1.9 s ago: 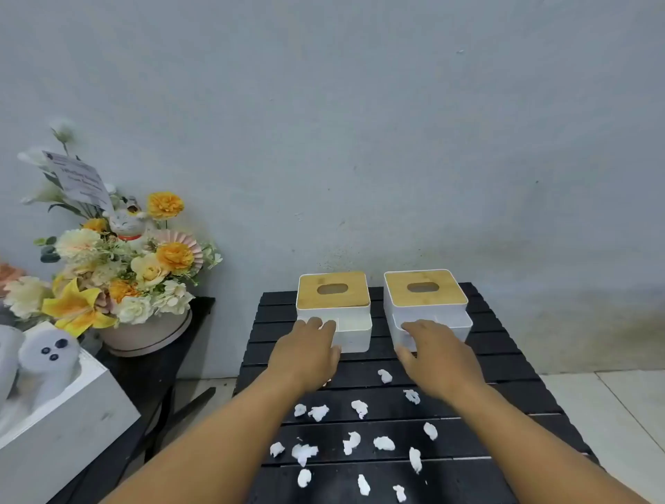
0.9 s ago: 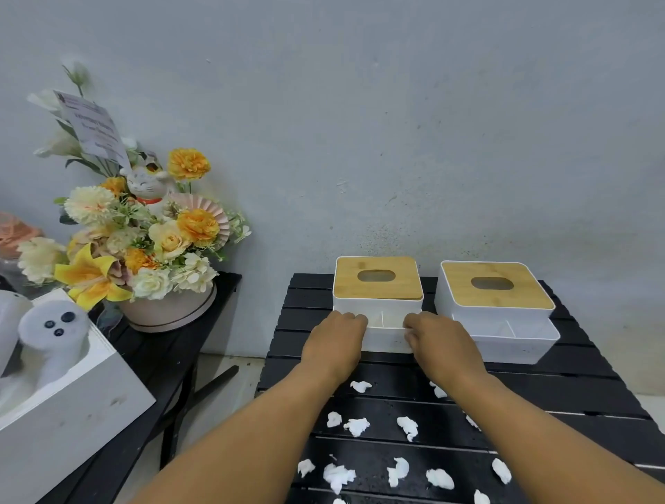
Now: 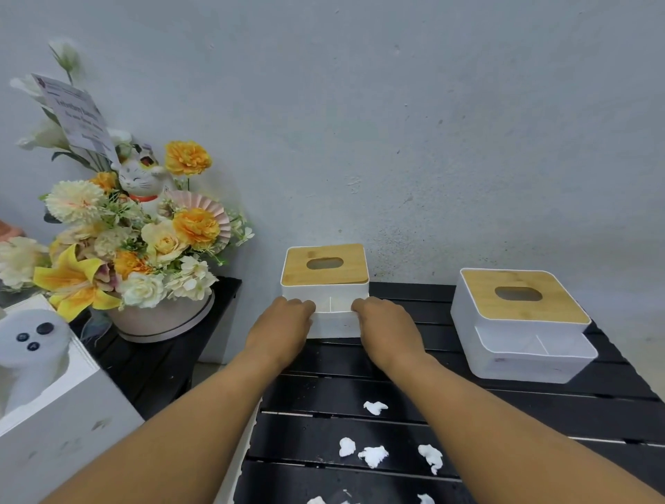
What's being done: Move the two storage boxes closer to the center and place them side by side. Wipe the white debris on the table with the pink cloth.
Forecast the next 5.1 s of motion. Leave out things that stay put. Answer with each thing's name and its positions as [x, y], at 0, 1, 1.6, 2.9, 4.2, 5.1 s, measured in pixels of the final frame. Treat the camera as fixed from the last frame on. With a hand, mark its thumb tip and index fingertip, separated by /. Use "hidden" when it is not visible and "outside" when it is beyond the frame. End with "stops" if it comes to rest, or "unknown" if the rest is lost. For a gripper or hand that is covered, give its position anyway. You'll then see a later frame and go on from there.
white storage box with flat bamboo lid: [522, 322] [522, 322] [521, 323] [416, 288] stops
pink cloth: hidden hidden outside hidden outside [612, 432]
left hand: [309, 312]/[307, 317] [330, 302]/[328, 293] [484, 349]/[478, 324] [394, 309]/[388, 307] outside [525, 452]/[496, 408]
right hand: [375, 321]/[362, 322] [455, 324]/[450, 327] [585, 363]/[571, 337] [460, 317]/[454, 318] outside [651, 451]/[629, 415]

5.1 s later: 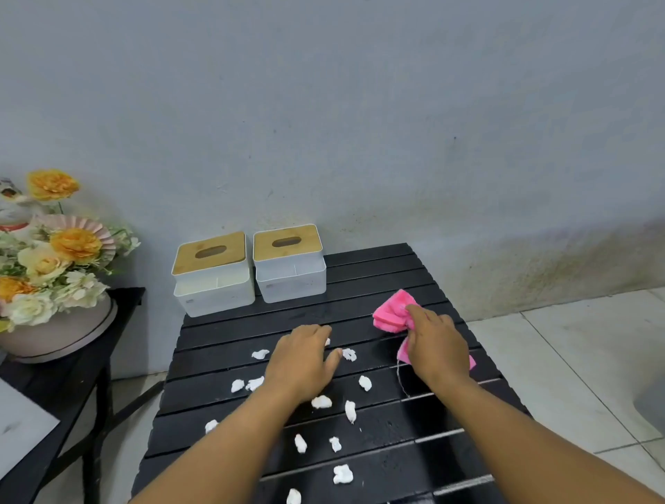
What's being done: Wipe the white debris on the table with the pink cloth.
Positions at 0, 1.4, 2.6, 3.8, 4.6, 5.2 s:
pink cloth: [407, 324] [358, 266] [366, 261] [359, 262] [414, 257] [359, 263]
left hand: [340, 346]/[330, 327] [309, 272]/[306, 246] stops
right hand: [416, 326]/[408, 310] [354, 276]/[343, 265] [360, 275]/[348, 256] [342, 266]/[336, 258] [401, 260]/[398, 257] [345, 267]/[337, 263]

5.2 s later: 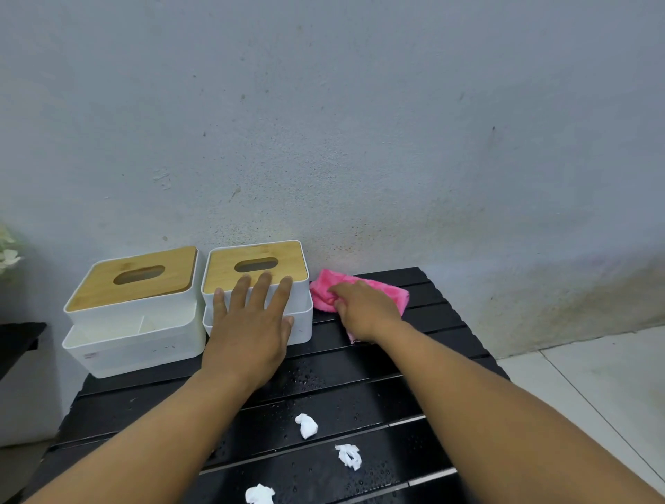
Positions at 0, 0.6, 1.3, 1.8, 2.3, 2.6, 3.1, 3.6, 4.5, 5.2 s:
pink cloth: [359, 293] [416, 290] [381, 322] [367, 321] [374, 309] [387, 339] [370, 325] [430, 318] [451, 323] [455, 328]
right hand: [340, 300]/[329, 293] [399, 294]/[388, 291] [367, 333]/[354, 324] [349, 332]/[334, 320] [352, 315]/[339, 303] [371, 351]/[355, 340] [352, 335]/[334, 323] [413, 317]/[399, 313] [430, 327]/[417, 318] [434, 332]/[422, 323]

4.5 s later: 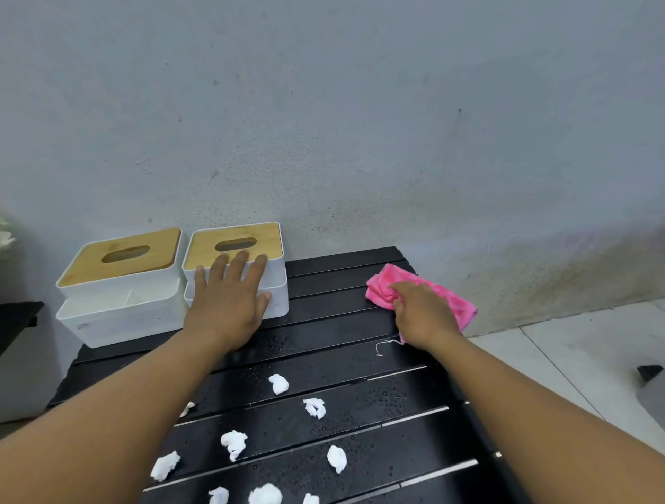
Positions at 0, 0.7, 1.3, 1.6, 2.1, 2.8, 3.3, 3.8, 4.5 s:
pink cloth: [419, 295] [421, 299] [402, 314] [404, 306] [378, 335] [379, 326] [345, 329] [324, 333] [305, 349]
left hand: [266, 288]/[261, 253] [266, 288]/[260, 253] [267, 289]/[261, 253] [267, 289]/[261, 254] [268, 288]/[260, 253] [267, 290]/[261, 252] [232, 301]/[239, 272] [193, 331]/[205, 293] [188, 326]/[205, 292]
right hand: [399, 299]/[389, 291] [402, 302]/[392, 296] [383, 320]/[371, 318] [386, 314]/[374, 316] [360, 346]/[342, 336] [366, 336]/[348, 325] [332, 343]/[314, 334] [306, 343]/[287, 332] [289, 363]/[268, 352]

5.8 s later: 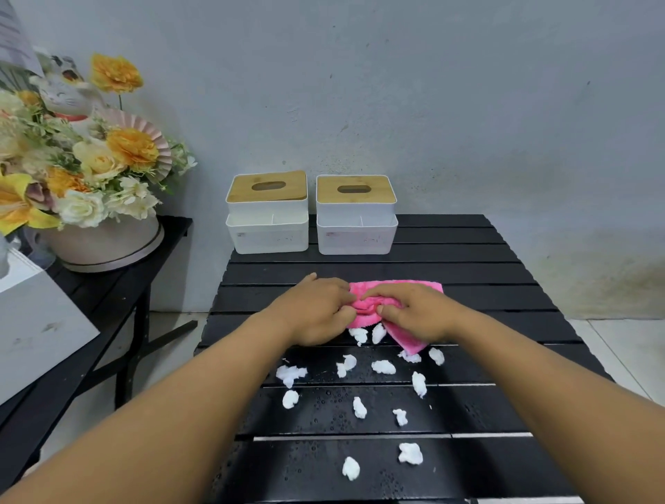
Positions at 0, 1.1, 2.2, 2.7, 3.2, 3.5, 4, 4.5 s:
pink cloth: [393, 307] [389, 319] [400, 395] [425, 371] [414, 419] [411, 447] [407, 454] outside
white tissue scrap: [410, 453] [410, 453] [410, 453] [410, 453] [408, 464] [405, 489] outside hidden
white tissue scrap: [351, 469] [351, 469] [351, 469] [351, 469] [351, 469] [351, 469] [351, 469] outside
left hand: [348, 309]/[350, 315] [321, 304]/[339, 305] [331, 348]/[352, 340] [327, 362]/[346, 353] [322, 365]/[345, 360] [325, 365]/[345, 361] stops
right hand: [376, 306]/[361, 295] [380, 312]/[379, 313] [391, 381]/[390, 386] [421, 350]/[422, 360] [407, 395]/[408, 408] [401, 421]/[407, 437] [396, 426]/[395, 438] [371, 483]/[374, 486]

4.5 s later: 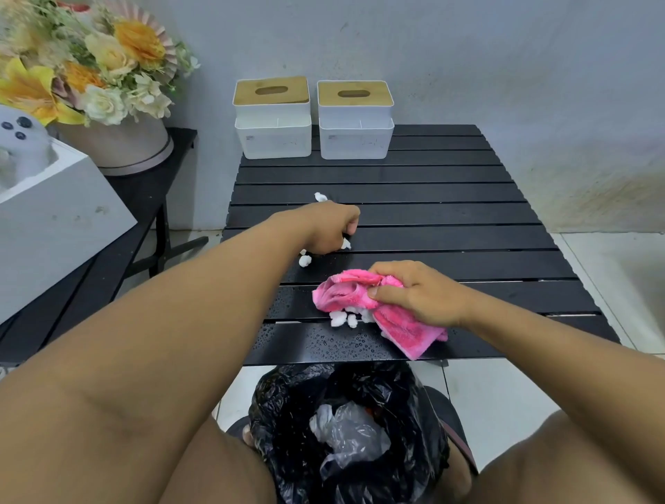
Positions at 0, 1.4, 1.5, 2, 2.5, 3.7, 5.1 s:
pink cloth: [378, 307] [381, 320] [378, 326] [389, 302] [347, 186] [318, 239] [344, 262]
left hand: [334, 238]/[346, 235] [337, 240]/[346, 237] [337, 239]/[347, 237] [324, 218]/[342, 211] [248, 226]/[261, 208] [236, 249]/[261, 239] [251, 262]/[273, 258]
right hand: [368, 291]/[370, 296] [369, 301]/[369, 306] [363, 310]/[366, 314] [375, 283]/[376, 289] [334, 170]/[332, 174] [307, 227]/[305, 233] [328, 245]/[328, 252]

